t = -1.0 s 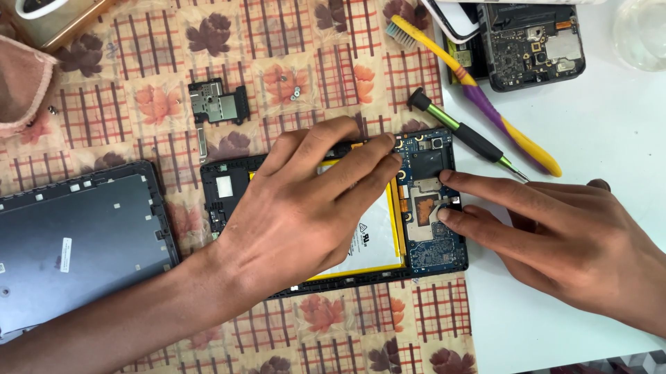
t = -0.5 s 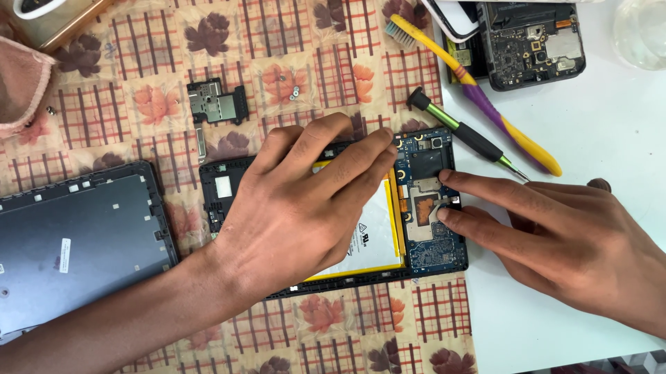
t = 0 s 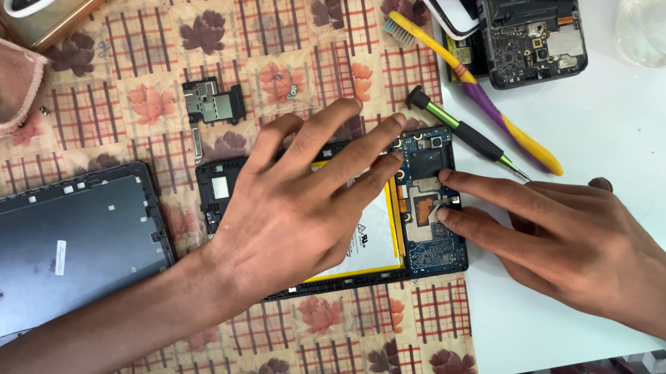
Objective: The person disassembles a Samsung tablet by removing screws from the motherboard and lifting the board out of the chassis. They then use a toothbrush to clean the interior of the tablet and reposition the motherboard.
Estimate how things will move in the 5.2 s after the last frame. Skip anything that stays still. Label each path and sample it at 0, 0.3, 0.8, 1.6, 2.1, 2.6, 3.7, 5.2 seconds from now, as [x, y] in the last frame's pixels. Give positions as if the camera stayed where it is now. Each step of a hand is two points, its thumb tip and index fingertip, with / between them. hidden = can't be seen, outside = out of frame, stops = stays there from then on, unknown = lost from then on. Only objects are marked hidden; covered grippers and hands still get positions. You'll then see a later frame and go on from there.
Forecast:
metal shield bracket: [211, 105] [211, 105] [211, 105] [429, 105] [414, 156] [410, 159] [416, 151] [417, 177]
green and black screwdriver: [465, 132] [465, 132] [465, 132] [465, 132] [465, 132] [465, 132] [465, 132] [436, 47]
left hand: [354, 193]/[382, 163] [364, 182]/[388, 152] [347, 204]/[351, 182] [339, 184]/[384, 148] [326, 183]/[383, 160] [335, 183]/[387, 161] [371, 213]/[399, 196] [401, 213]/[422, 193]
right hand: [488, 240]/[452, 222] [492, 241]/[456, 224] [441, 204]/[362, 145] [449, 115]/[434, 51] [450, 164]/[435, 145] [446, 189]/[425, 155] [492, 201]/[430, 170] [432, 92]/outside

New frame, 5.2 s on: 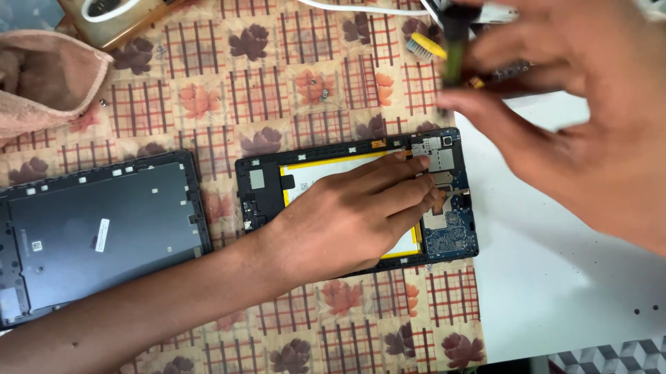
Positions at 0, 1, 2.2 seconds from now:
green and black screwdriver: [453, 59] [258, 24] [428, 20]
right hand: [444, 100]/[459, 22] [264, 48]/outside [465, 3]/outside

